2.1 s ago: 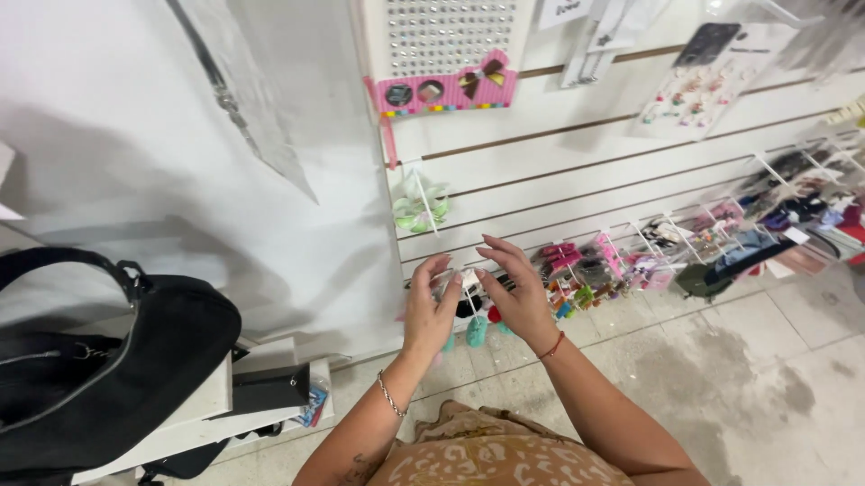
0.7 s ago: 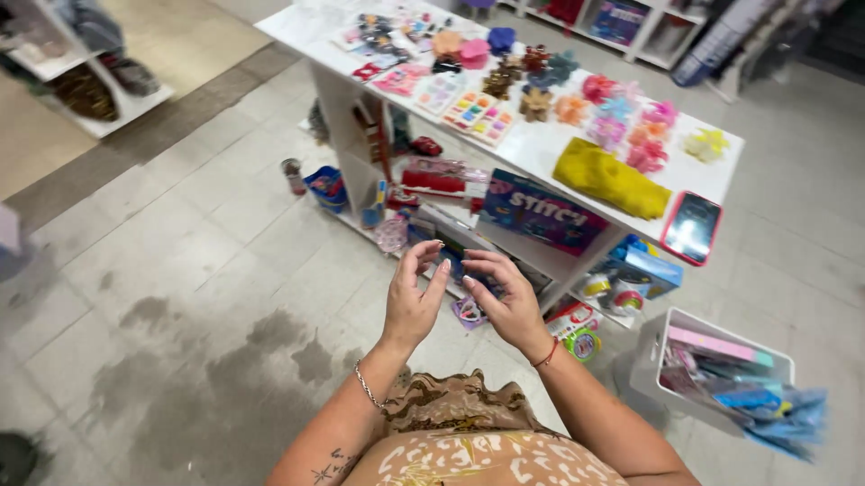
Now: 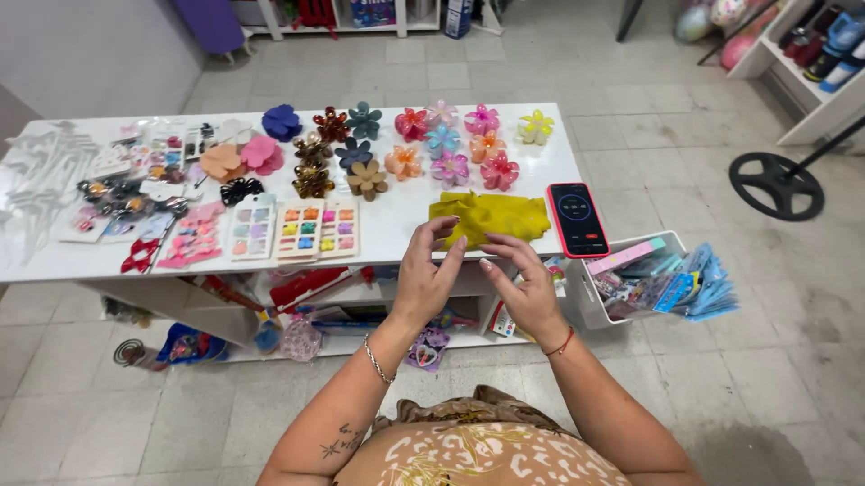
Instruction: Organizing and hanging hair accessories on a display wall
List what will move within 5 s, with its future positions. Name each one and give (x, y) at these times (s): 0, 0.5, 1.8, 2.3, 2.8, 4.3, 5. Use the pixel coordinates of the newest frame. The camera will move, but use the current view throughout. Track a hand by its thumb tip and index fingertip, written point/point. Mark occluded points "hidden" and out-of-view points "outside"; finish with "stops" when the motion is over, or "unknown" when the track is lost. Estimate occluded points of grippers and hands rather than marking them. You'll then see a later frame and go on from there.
yellow flower hair clip: (537, 127) (537, 127) (545, 107) (500, 130) (333, 216) outside hidden
left hand: (463, 240)/(454, 217) (534, 156)/(525, 136) (543, 118)/(525, 100) (485, 149)/(460, 119) (330, 238)/(275, 223) outside unknown
right hand: (483, 264)/(482, 247) (555, 174)/(556, 158) (549, 127)/(551, 113) (505, 171)/(508, 136) (363, 261)/(350, 224) outside unknown

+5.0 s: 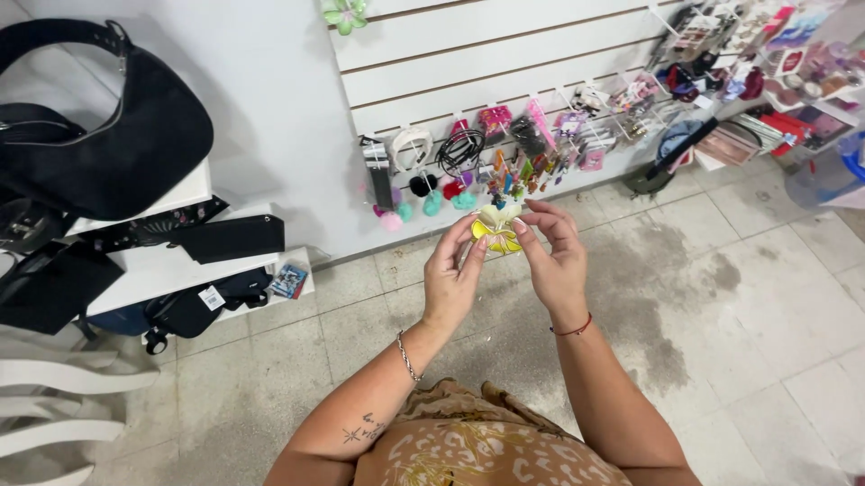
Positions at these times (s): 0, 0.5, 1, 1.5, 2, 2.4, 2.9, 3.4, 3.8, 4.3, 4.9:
yellow flower hair clip: (497, 228) (465, 151) (453, 105) (429, 72) (387, 48) (380, 49) (374, 27) (362, 38) (369, 44) (370, 40) (364, 47)
left hand: (483, 245)/(474, 214) (457, 157)/(448, 134) (444, 112)/(432, 89) (417, 80)/(411, 56) (381, 51)/(376, 29) (378, 59)/(364, 36) (377, 39)/(358, 15) (361, 37)/(353, 25) (358, 38)/(355, 34) (364, 35)/(361, 31) (363, 41)/(360, 39)
right hand: (516, 224)/(524, 217) (476, 148)/(480, 141) (466, 101)/(468, 99) (445, 79)/(446, 66) (409, 59)/(408, 47) (391, 39)/(391, 33) (387, 14)/(385, 7) (370, 33)/(370, 19) (372, 35)/(374, 26) (369, 23)/(370, 13) (372, 31)/(366, 23)

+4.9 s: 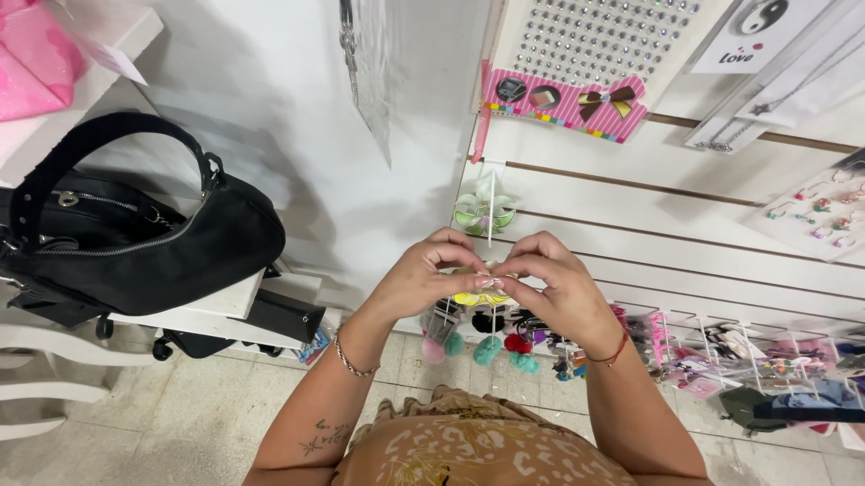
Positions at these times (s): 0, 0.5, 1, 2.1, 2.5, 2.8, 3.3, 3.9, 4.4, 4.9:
yellow flower hair clip: (482, 292) (488, 297) (486, 304) (488, 273) (486, 270) (484, 270) (483, 246) (485, 237) (485, 240) (490, 235)
left hand: (485, 284)/(483, 271) (480, 276)/(480, 265) (481, 277)/(483, 268) (483, 245)/(489, 238) (484, 245)/(487, 239) (483, 245)/(486, 239) (474, 234)/(479, 218) (482, 260)/(479, 216) (494, 270)/(477, 202) (511, 259)/(488, 199)
right hand: (502, 279)/(498, 270) (501, 270)/(498, 267) (503, 270)/(501, 269) (503, 248)/(497, 250) (501, 246)/(498, 243) (500, 249)/(497, 243) (505, 242)/(504, 228) (493, 261)/(510, 224) (528, 246)/(521, 211) (525, 247)/(519, 213)

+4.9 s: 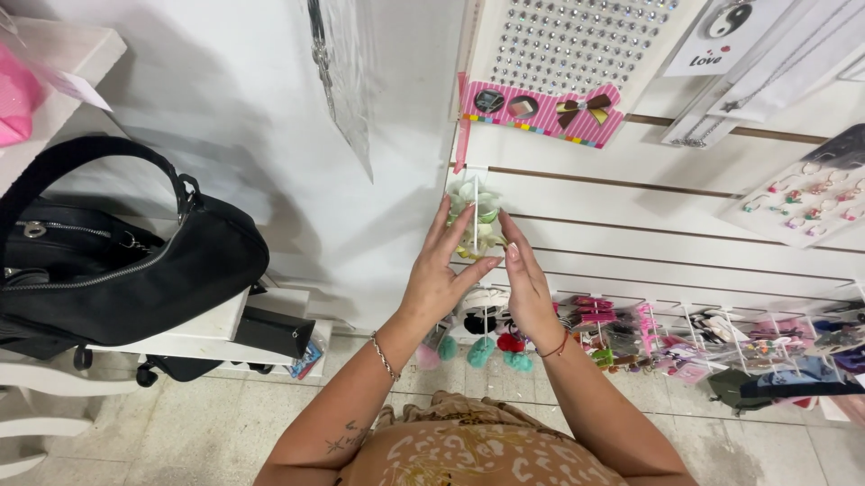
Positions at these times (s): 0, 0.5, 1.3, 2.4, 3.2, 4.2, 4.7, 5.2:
left hand: (498, 262)/(471, 204) (437, 227)/(451, 196) (455, 213)/(478, 193) (384, 313)/(377, 296) outside unknown
right hand: (511, 249)/(503, 215) (508, 238)/(499, 208) (495, 222)/(479, 196) (438, 290)/(426, 267) outside unknown

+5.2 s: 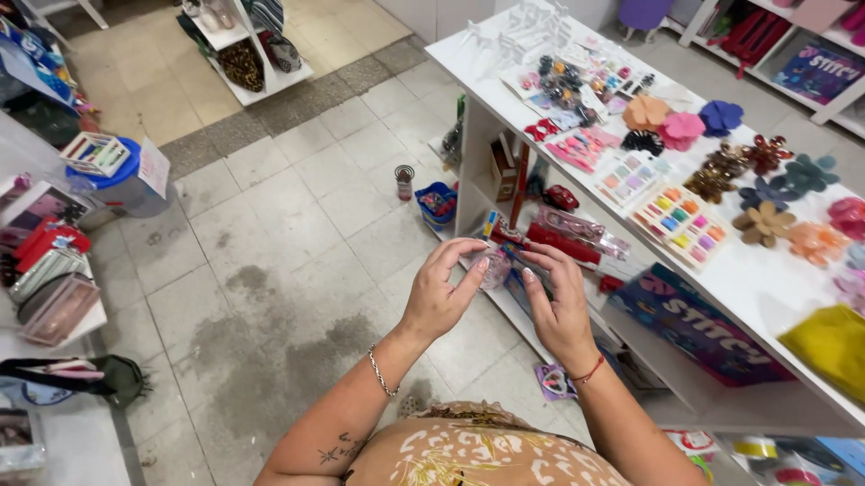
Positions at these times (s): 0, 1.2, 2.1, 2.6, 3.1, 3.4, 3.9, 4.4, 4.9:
white display hook: hidden hidden (506, 30) (508, 36) (507, 2) (515, 9) (536, 120) (478, 351) outside
left hand: (484, 262)/(486, 245) (468, 12)/(468, 3) (494, 20)/(511, 16) (493, 19)/(514, 18) outside outside (531, 102)/(558, 103) (478, 324)/(488, 350) outside
right hand: (527, 272)/(524, 251) (487, 25)/(486, 14) (506, 42)/(512, 48) (510, 46)/(518, 51) (517, 7)/(520, 5) (527, 10)/(532, 7) (549, 122)/(556, 130) (481, 361)/(485, 380) outside

